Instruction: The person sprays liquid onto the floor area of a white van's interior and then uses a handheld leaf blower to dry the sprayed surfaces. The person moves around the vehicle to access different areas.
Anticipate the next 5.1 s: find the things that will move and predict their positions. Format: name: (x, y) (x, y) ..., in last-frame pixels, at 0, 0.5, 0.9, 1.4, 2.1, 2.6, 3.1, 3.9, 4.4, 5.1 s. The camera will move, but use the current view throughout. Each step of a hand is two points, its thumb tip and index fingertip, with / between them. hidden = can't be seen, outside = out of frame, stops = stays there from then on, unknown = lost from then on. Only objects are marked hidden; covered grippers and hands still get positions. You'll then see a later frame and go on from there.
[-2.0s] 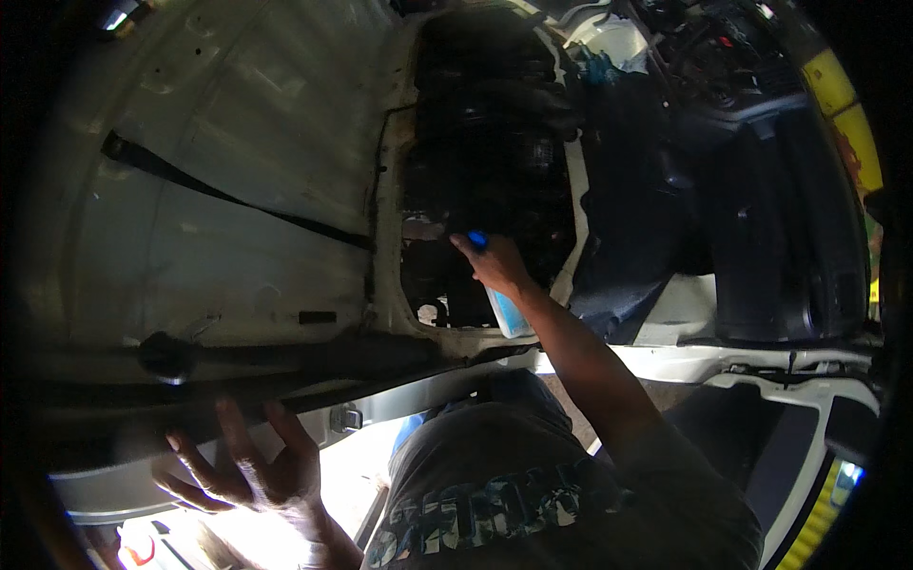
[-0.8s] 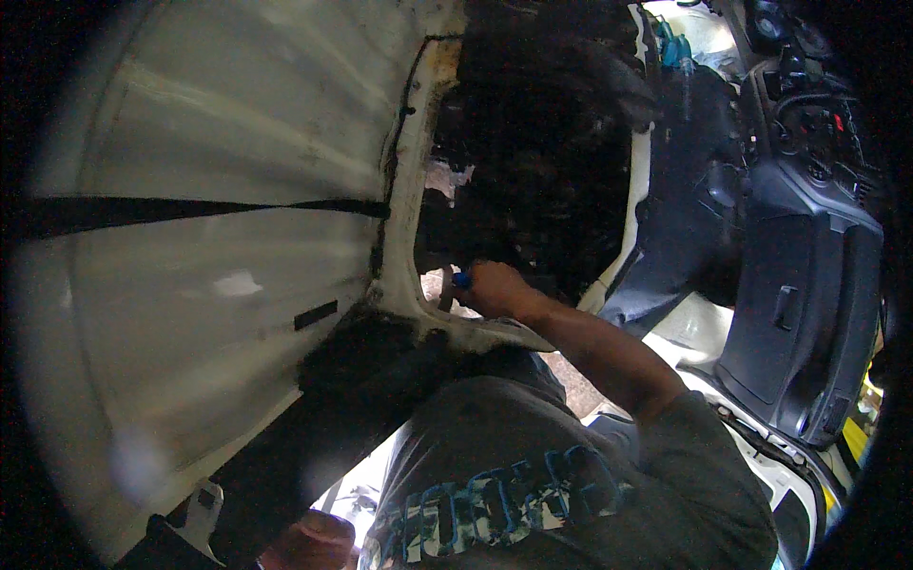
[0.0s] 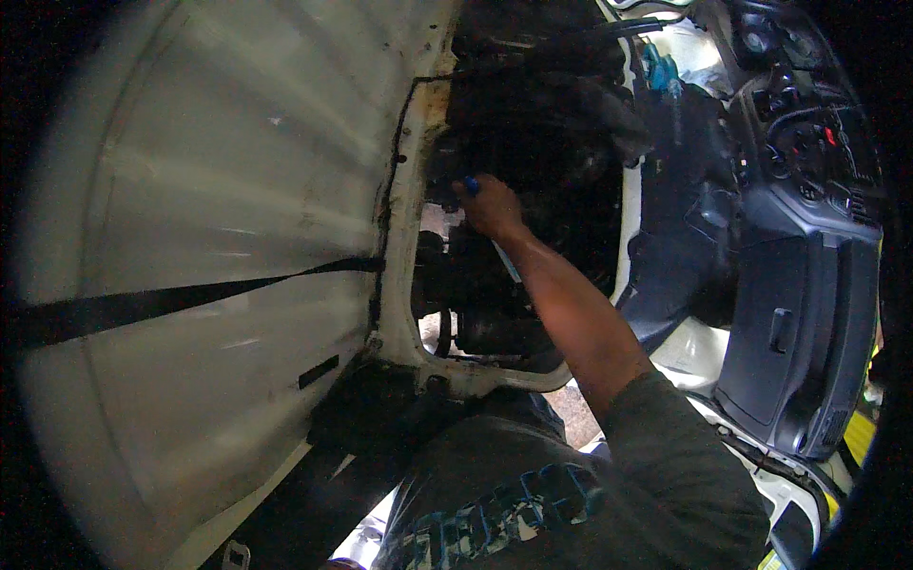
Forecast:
spray bottle with blue trigger: (496, 237) (580, 203) (613, 256) (573, 316) (538, 235) (508, 252) (453, 286) (442, 339) (498, 259) (408, 313)
left hand: (295, 502)/(247, 516) (291, 490)/(248, 505) (293, 495)/(255, 516) (588, 324)/(582, 278) (579, 199)/(563, 203) (559, 260)/(541, 251) (489, 321)/(479, 300) (477, 369)/(471, 350) (544, 261)/(523, 246) (452, 321)/(437, 310)
right hand: (457, 181)/(476, 190) (566, 127)/(582, 149) (602, 185)/(616, 206) (556, 286)/(570, 263) (605, 263)/(640, 249) stops

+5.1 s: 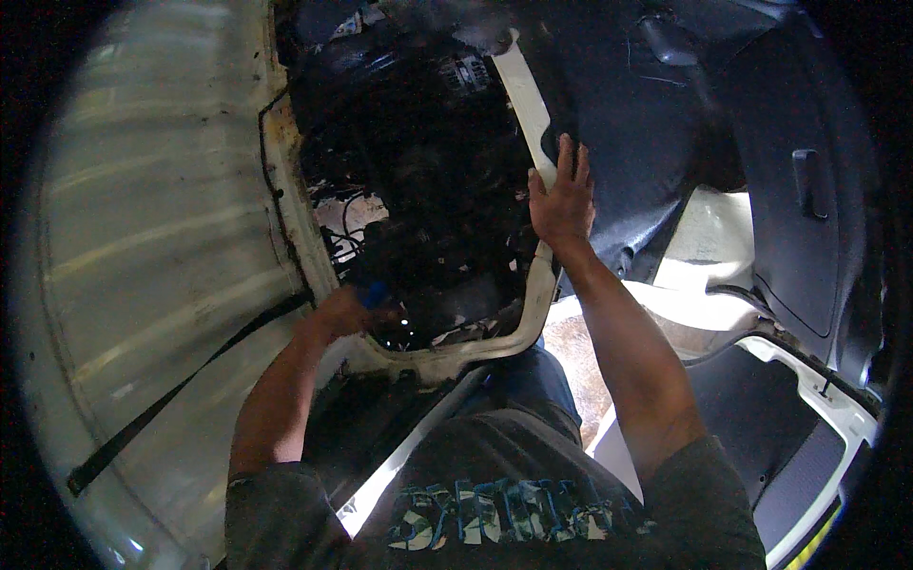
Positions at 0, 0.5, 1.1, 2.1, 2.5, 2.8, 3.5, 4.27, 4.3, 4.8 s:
spray bottle with blue trigger: (351, 325) (343, 229) (389, 114) (422, 186) (427, 227) (440, 256) (460, 345) (515, 318) (513, 306) (431, 192)
left hand: (393, 315)/(384, 306) (339, 171)/(328, 184) (398, 51)/(370, 67) (444, 126)/(430, 141) (474, 189)/(454, 182) (483, 218)/(459, 211) (485, 285)/(466, 305) (441, 427)/(377, 415) (420, 448)/(348, 456) (273, 557)/outside
right hand: (534, 173)/(568, 136) (539, 172)/(571, 137) (543, 177)/(576, 141) (547, 178)/(581, 142) (541, 175)/(576, 141) (542, 167)/(573, 136) (541, 162)/(563, 135) (446, 321)/(455, 301) (442, 306)/(461, 290) (366, 210)/(376, 183)

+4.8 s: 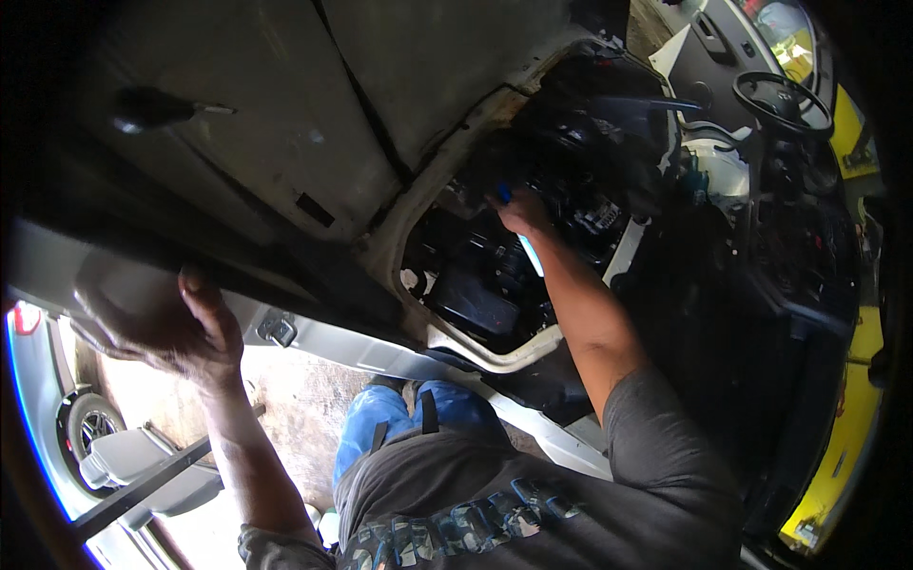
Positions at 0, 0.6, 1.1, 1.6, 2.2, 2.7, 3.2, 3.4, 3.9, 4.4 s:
spray bottle with blue trigger: (525, 238) (516, 198) (544, 176) (523, 224) (578, 249) (537, 307) (473, 346) (512, 363) (590, 314) (608, 270)
left hand: (200, 262)/(86, 279) (169, 356)/(133, 362) (164, 374)/(120, 392) (150, 365)/(114, 387) (166, 311)/(99, 312) (186, 284)/(101, 274) (208, 277)/(136, 242) (200, 280)/(144, 249) (201, 283)/(150, 251) (185, 289)/(127, 268)
right hand: (486, 200)/(503, 197) (467, 211)/(473, 201) (489, 165)/(501, 151) (478, 190)/(494, 195) (557, 191)/(565, 211) (500, 245)/(518, 273) (447, 281)/(466, 301) (508, 293)/(515, 320) (596, 249)/(600, 275) (614, 209)/(620, 230)

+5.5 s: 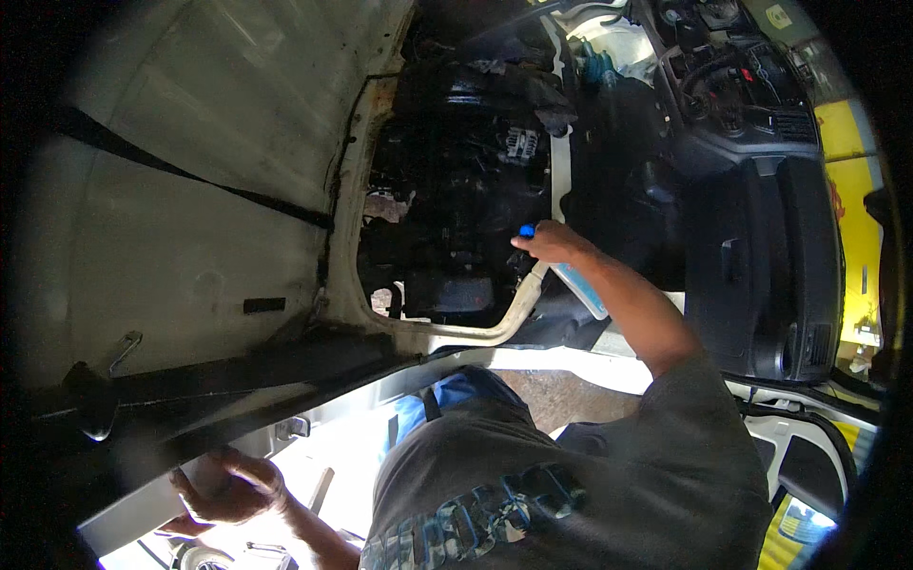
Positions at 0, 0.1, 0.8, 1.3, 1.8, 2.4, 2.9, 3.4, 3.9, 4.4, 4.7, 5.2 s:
spray bottle with blue trigger: (568, 275) (566, 277) (485, 154) (457, 243) (544, 312) hidden hidden (146, 374) (69, 379) (62, 372) (46, 352) (38, 301)
left hand: (210, 456)/(167, 469) (209, 455)/(165, 469) (209, 461)/(169, 485) (208, 454)/(167, 483) (250, 422)/(192, 416) (265, 504)/(234, 478) (239, 480)/(239, 477) (176, 459)/(179, 459) (76, 387)/(67, 380) (59, 365)/(59, 368) (45, 345)/(44, 346) (37, 295)/(36, 292)
right hand: (514, 236)/(538, 246) (509, 246)/(532, 256) (449, 98)/(471, 113) (398, 224)/(426, 219) (512, 248)/(532, 257) (434, 425)/(448, 405) (298, 397)/(309, 387) (140, 372)/(144, 367) (64, 375)/(65, 370) (61, 352)/(62, 341) (87, 312)/(94, 302) (95, 309)/(101, 308)

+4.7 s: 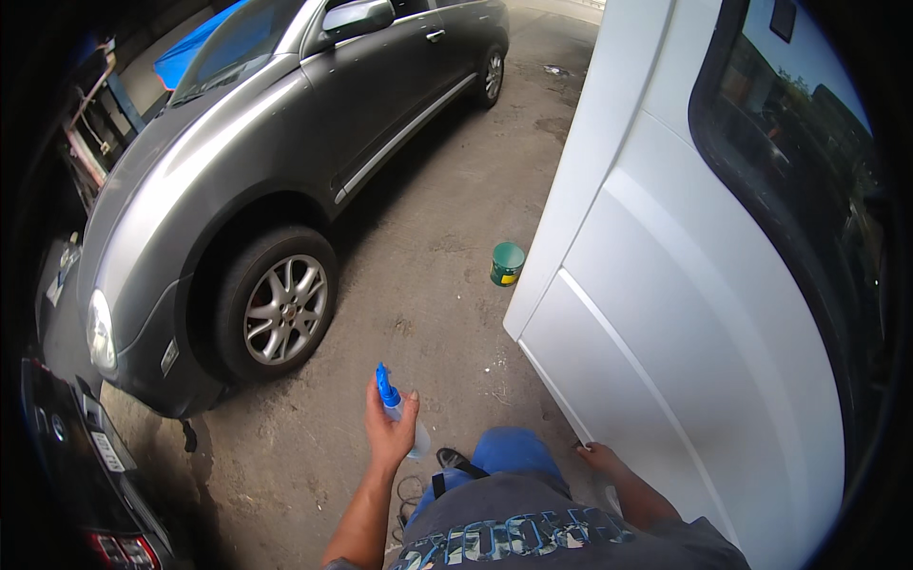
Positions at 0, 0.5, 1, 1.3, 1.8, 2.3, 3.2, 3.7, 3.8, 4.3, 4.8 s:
spray bottle with blue trigger: (402, 416) (428, 221) (470, 121) (518, 100) (575, 92) (640, 124) (733, 180) (746, 204) (752, 212) (815, 290) (840, 349)
left hand: (415, 395)/(387, 370) (442, 209)/(434, 194) (485, 116)/(489, 114) (530, 98)/(534, 96) (585, 95)/(587, 94) (645, 128)/(647, 128) (740, 188)/(742, 188) (751, 215)/(752, 216) (755, 223)/(757, 224) (818, 297)/(819, 299) (840, 356)/(840, 360)
right hand: (575, 458)/(584, 449) (519, 412)/(522, 417) (474, 333)/(475, 338) (484, 283)/(479, 290) (615, 165)/(616, 173) (584, 204)/(576, 212) (684, 203)/(678, 204) (756, 263)/(751, 268) (766, 277)/(761, 282) (776, 301)/(770, 302) (814, 363)/(810, 367)

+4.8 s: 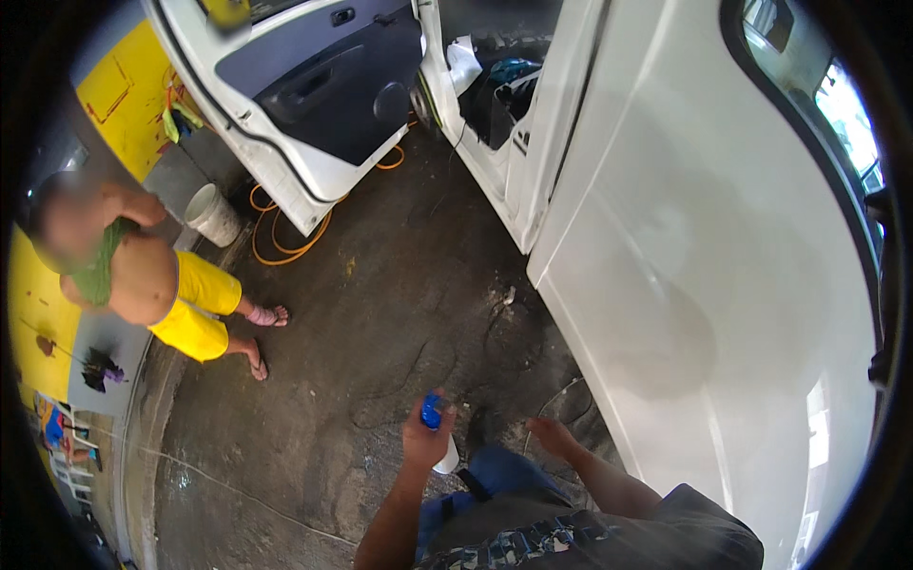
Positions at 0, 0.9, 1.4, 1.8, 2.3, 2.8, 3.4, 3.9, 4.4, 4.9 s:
spray bottle with blue trigger: (438, 436) (464, 122) (508, 96) (537, 103) (562, 99) (520, 72) (530, 78) (549, 102) (558, 96) (587, 93)
left hand: (447, 410)/(439, 396) (489, 110)/(482, 115) (538, 97)/(525, 100) (561, 112)/(554, 112) (585, 109)/(577, 107) (529, 87)/(526, 84) (554, 87)/(544, 86) (546, 84)/(540, 72) (539, 85)/(534, 76) (539, 87)/(533, 76)
right hand: (527, 437)/(527, 430) (471, 156)/(477, 163) (502, 122)/(506, 126) (516, 124)/(523, 126) (534, 135)/(540, 138) (528, 137)/(540, 137) (533, 92)/(552, 103) (555, 86)/(554, 101) (568, 80)/(567, 94) (599, 75)/(599, 90)

